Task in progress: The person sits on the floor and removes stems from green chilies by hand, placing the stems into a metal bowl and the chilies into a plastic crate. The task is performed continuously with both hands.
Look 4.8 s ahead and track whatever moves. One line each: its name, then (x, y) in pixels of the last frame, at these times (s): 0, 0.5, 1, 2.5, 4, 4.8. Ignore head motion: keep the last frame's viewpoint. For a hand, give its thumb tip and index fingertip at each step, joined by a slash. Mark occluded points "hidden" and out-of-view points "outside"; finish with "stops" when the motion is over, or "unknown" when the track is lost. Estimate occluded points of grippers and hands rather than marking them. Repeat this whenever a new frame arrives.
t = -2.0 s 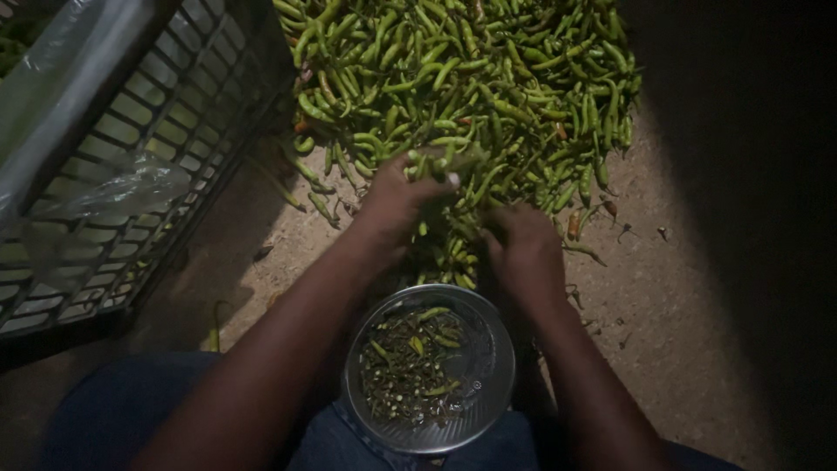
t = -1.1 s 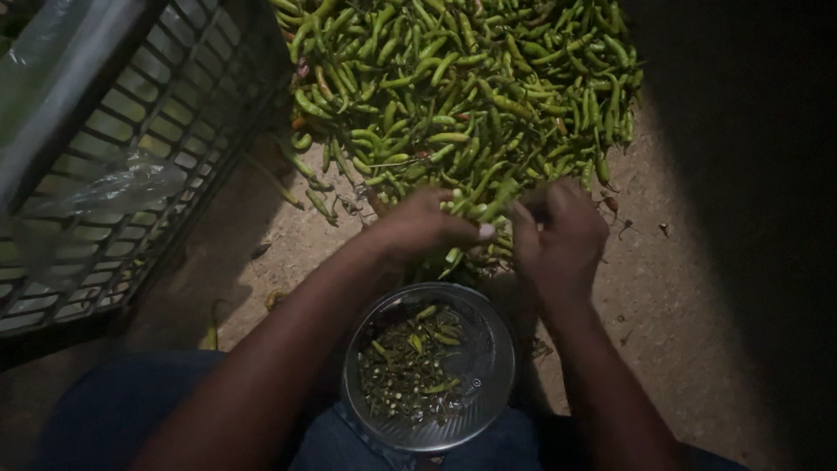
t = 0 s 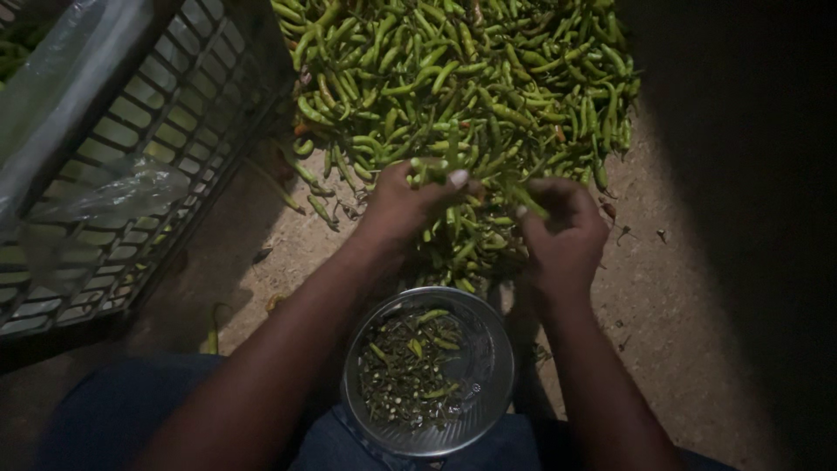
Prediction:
bunch of green chilies: (442, 170) (461, 192) (465, 197) (476, 201) (456, 179) (462, 191)
left hand: (464, 174)/(461, 174) (484, 208)/(475, 203) (484, 221)/(476, 207) (486, 225)/(482, 203) (476, 204)/(466, 186) (485, 220)/(477, 198)
right hand: (520, 209)/(529, 187) (506, 221)/(509, 200) (534, 198)/(532, 195) (523, 217)/(519, 214) (496, 221)/(505, 214) (509, 212)/(505, 207)

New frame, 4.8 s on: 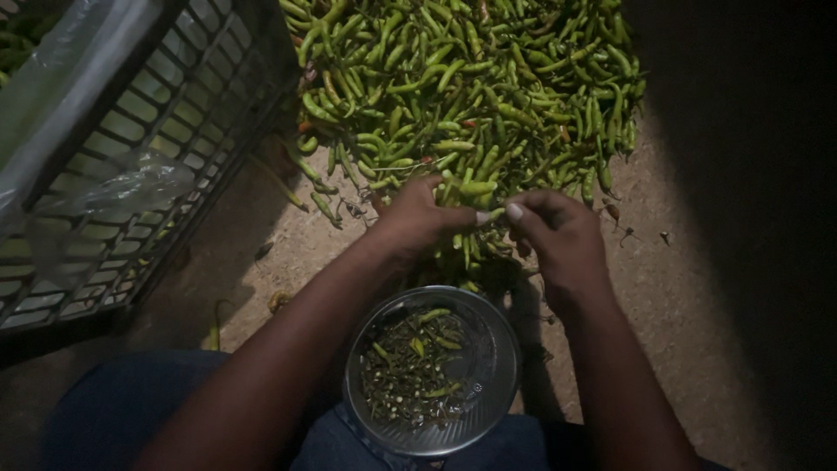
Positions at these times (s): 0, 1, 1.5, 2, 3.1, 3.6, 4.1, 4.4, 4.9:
bunch of green chilies: (464, 191) (426, 145) (411, 133) (417, 101) (29, 48) hidden hidden hidden hidden
left hand: (488, 220)/(479, 197) (446, 159)/(450, 150) (426, 143)/(429, 129) (443, 129)/(443, 109) unknown
right hand: (512, 212)/(507, 207) (480, 259)/(490, 236) (491, 251)/(485, 228) (484, 228)/(498, 183) (485, 224)/(515, 176) (468, 241)/(505, 199) (451, 291)/(495, 227) (447, 292)/(495, 220) (444, 288)/(506, 214)

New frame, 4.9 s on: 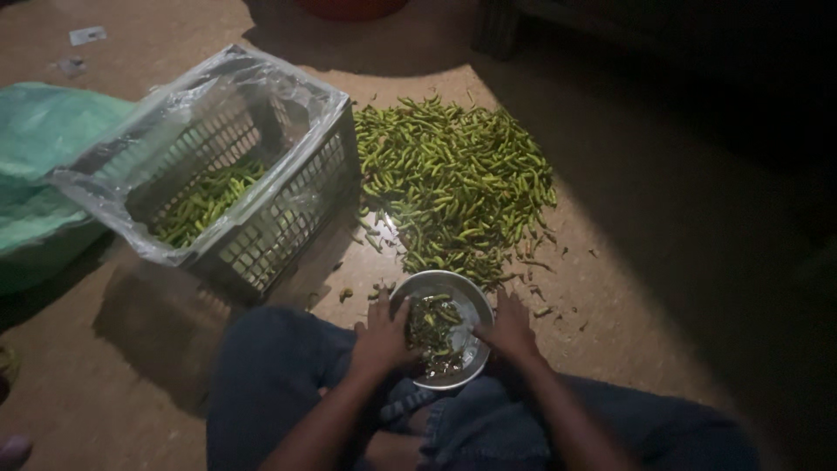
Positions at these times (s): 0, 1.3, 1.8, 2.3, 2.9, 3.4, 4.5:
heap of green chilies: (454, 184) (454, 184) (454, 184) (465, 190) (473, 218) (472, 213) (451, 226)
left hand: (432, 354)/(411, 286) (465, 312)/(418, 274) (460, 311)/(422, 278) (418, 153)/(382, 145) (468, 190)/(431, 182) (444, 185)/(430, 175) (444, 263)/(446, 250)
right hand: (457, 324)/(496, 266) (443, 319)/(490, 255) (440, 317)/(482, 264) (534, 167)/(579, 175) (491, 175)/(489, 186) (518, 196)/(515, 187) (474, 286)/(476, 267)

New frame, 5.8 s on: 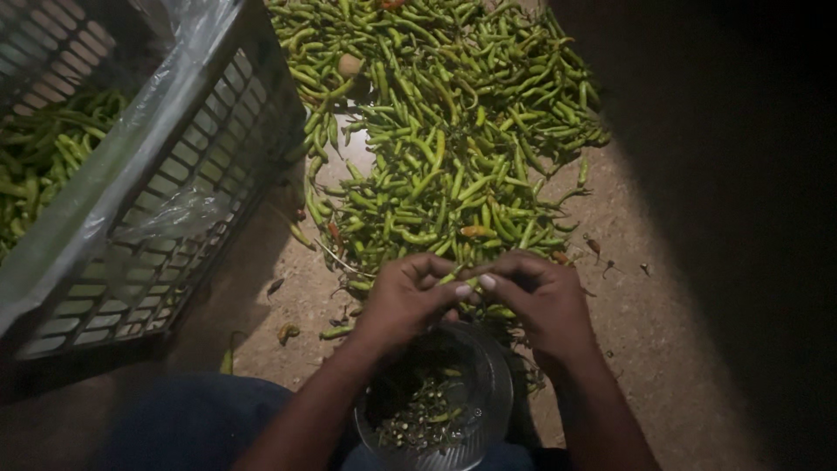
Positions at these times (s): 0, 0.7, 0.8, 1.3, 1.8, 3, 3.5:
small bunch of green chilies: (456, 281) (455, 290) (458, 290) (392, 257) (455, 288) (424, 262) (442, 279)
left hand: (463, 288)/(463, 279) (468, 298)/(471, 288) (465, 299)/(469, 289) (427, 253)/(428, 249) (470, 290)/(478, 263) (454, 261)/(447, 269) (466, 289)/(469, 285)
right hand: (486, 281)/(482, 272) (478, 285)/(481, 279) (484, 277)/(493, 273) (491, 280)/(499, 264) (491, 274)/(489, 269) (477, 306)/(472, 291) (479, 280)/(478, 279)

